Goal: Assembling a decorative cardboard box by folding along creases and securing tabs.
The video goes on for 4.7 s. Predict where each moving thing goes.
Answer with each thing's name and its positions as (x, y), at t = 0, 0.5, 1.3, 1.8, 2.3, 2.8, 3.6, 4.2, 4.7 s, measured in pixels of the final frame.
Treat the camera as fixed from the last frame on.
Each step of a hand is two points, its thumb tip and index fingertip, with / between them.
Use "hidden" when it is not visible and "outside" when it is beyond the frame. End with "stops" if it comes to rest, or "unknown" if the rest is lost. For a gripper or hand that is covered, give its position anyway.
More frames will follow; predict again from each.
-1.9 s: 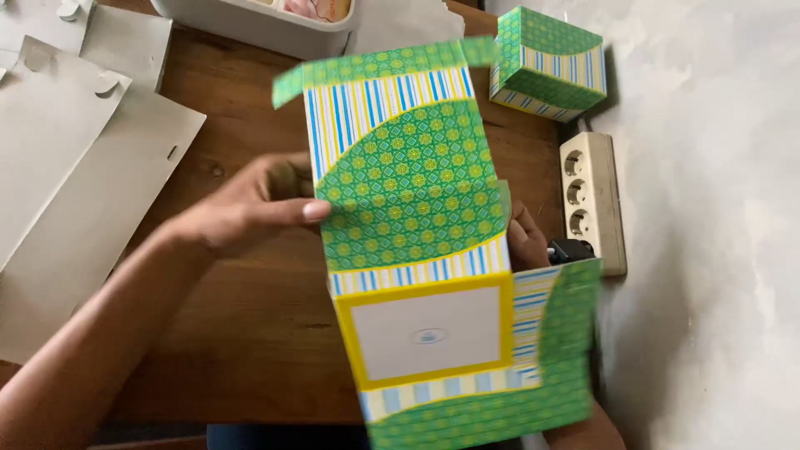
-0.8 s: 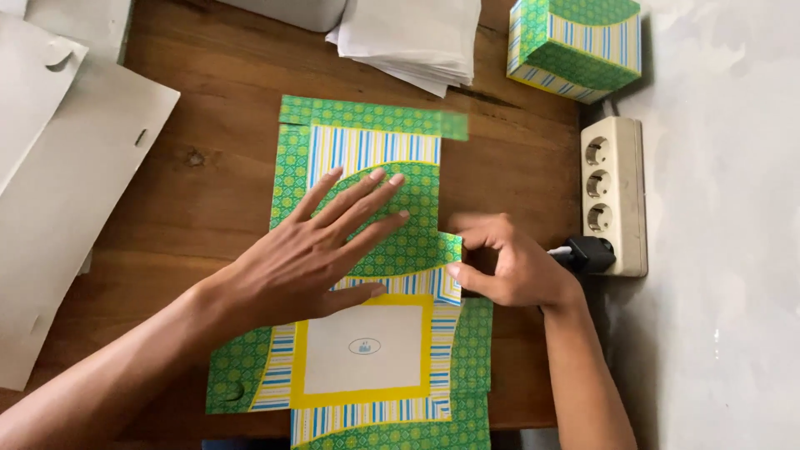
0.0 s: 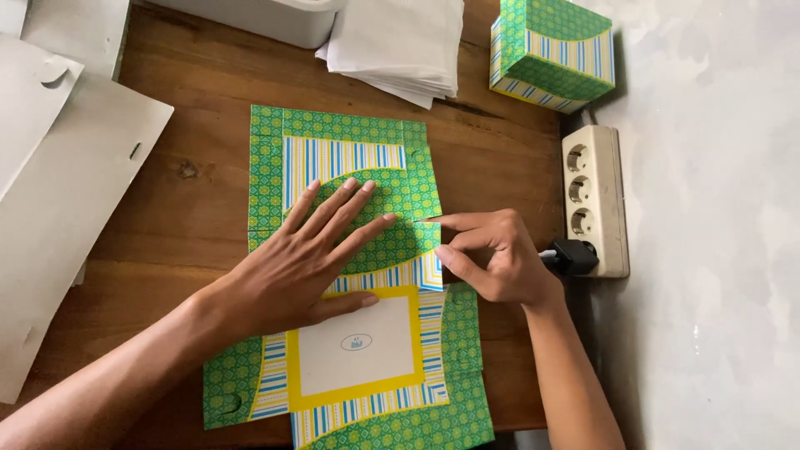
unfolded green patterned cardboard box blank: (350, 267) (344, 270) (337, 280) stops
left hand: (378, 301)/(393, 216) (378, 305)/(399, 218) (376, 300)/(381, 262) (377, 295)/(381, 282) stops
right hand: (440, 249)/(447, 272) (412, 261)/(417, 253) (383, 298)/(388, 188) (389, 279)/(389, 190) (397, 238)/(392, 189) (392, 273)/(389, 191) (393, 283)/(388, 194) (399, 242)/(387, 193) (391, 299)/(387, 193)

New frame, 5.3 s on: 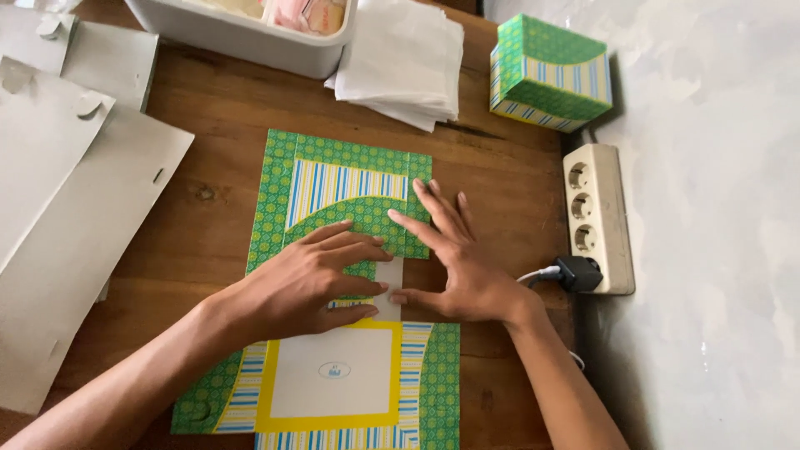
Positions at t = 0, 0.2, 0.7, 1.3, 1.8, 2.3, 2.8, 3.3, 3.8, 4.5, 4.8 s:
unfolded green patterned cardboard box blank: (340, 297) (340, 298) (340, 299) (340, 299) (340, 298) (343, 296) (342, 299) (340, 296) (340, 296) (352, 308) (351, 307)
left hand: (377, 314)/(382, 298) (377, 313)/(382, 298) (378, 313)/(382, 298) (377, 314)/(381, 297) (377, 312)/(380, 298) (341, 276)/(345, 219) (270, 293)/(244, 254) (301, 215)/(262, 184) (313, 178)/(284, 142) (323, 202)/(281, 153) (335, 208)/(297, 150)
right hand: (391, 299)/(388, 214) (392, 292)/(388, 215) (400, 264)/(390, 216) (395, 279)/(390, 215) (390, 326)/(390, 209) (398, 272)/(392, 211) (399, 276)/(358, 256) (364, 308)/(348, 251) (361, 309)/(347, 249) (353, 313)/(341, 261) (352, 310)/(342, 259)

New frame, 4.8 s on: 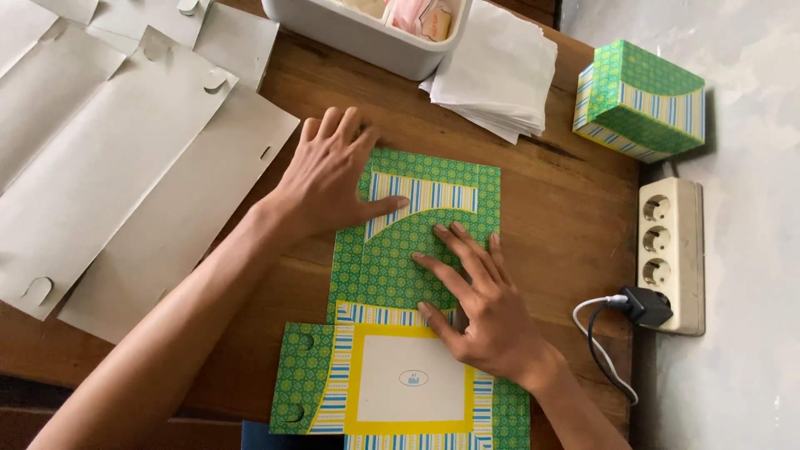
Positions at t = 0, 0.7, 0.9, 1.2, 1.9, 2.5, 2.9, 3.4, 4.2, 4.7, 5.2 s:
left hand: (409, 204)/(379, 143) (409, 190)/(409, 173) (399, 202)/(388, 201) (381, 232)/(391, 218) (370, 273)/(404, 214) (391, 266)/(402, 210) (378, 271)/(398, 212) (369, 315)/(407, 204) (377, 261)/(401, 212) (372, 262)/(399, 205) (373, 278)/(402, 197)
right hand: (419, 307)/(415, 256) (425, 299)/(427, 251) (428, 295)/(434, 245) (431, 294)/(436, 244) (421, 295)/(429, 236) (410, 311)/(399, 267) stops

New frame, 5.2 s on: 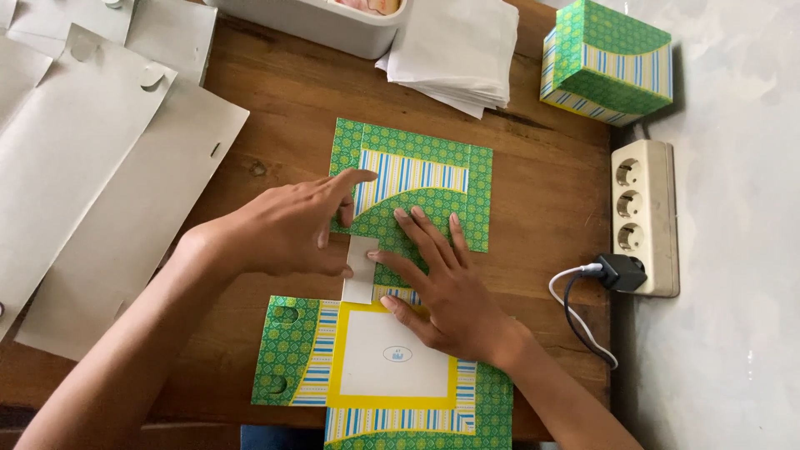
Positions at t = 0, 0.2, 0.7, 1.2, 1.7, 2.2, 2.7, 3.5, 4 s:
left hand: (348, 267)/(371, 182) (343, 292)/(374, 183) (346, 303)/(379, 186) (356, 250)/(374, 185) (351, 259)/(373, 183) (345, 299)/(376, 182) (349, 272)/(376, 184) (358, 245)/(373, 186) (342, 271)/(378, 184)

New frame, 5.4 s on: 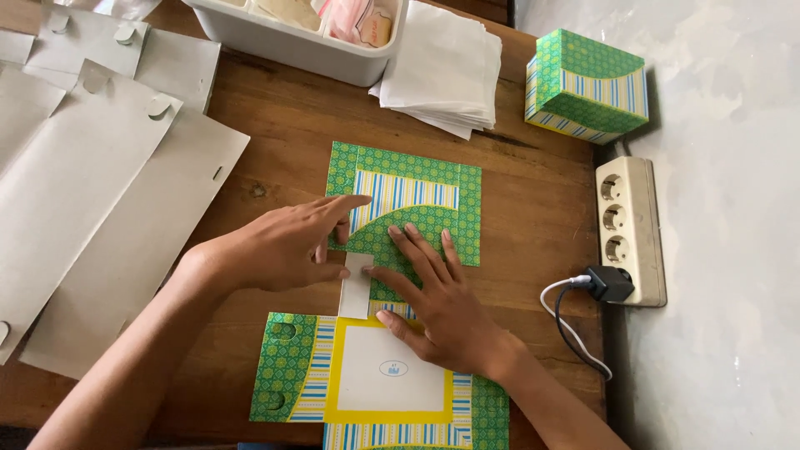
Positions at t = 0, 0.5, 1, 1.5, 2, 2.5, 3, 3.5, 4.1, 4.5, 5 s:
unfolded green patterned cardboard box blank: (398, 297) (398, 298) (398, 298) (398, 298) (397, 300) (398, 302) (409, 304) (422, 252) (379, 309) stops
left hand: (348, 271)/(367, 206) (349, 263)/(366, 204) (340, 277)/(368, 201) (343, 319)/(373, 200) (349, 265)/(375, 204) (326, 272)/(345, 266) (371, 257)/(367, 239) (339, 168)/(313, 144) (340, 306)/(297, 224) (335, 226)/(260, 105) (427, 314)/(431, 246)
right hand: (381, 315)/(367, 270) (381, 314)/(366, 268) (381, 314)/(367, 271) (380, 315)/(367, 271) (381, 314)/(365, 270) (466, 262)/(472, 299) (447, 290)/(437, 276) (477, 311)/(469, 281) (421, 304)/(472, 330) (473, 262)/(494, 292) (504, 240)/(504, 217)

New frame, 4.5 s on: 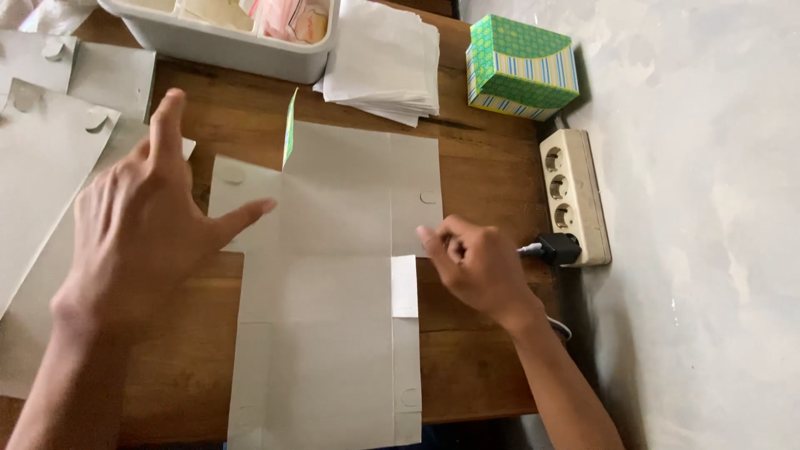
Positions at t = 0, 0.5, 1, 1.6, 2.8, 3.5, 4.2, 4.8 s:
unfolded green patterned cardboard box blank: (335, 288) (335, 289) (322, 310) (321, 337) (319, 336) (324, 315) (323, 323) (323, 329)
left hand: (279, 212)/(189, 103) (382, 290)/(379, 226) (372, 278)/(354, 181) (373, 284)/(359, 191) (370, 264)/(380, 217) (372, 290)/(388, 219) (368, 308)/(385, 219) (366, 313)/(386, 223)
right hand: (418, 236)/(443, 263) (450, 215)/(451, 194) (435, 222)/(430, 229) (421, 239)/(407, 219) (403, 259)/(430, 272) (389, 219)/(378, 191) (383, 240)/(374, 178) (380, 275)/(372, 184)

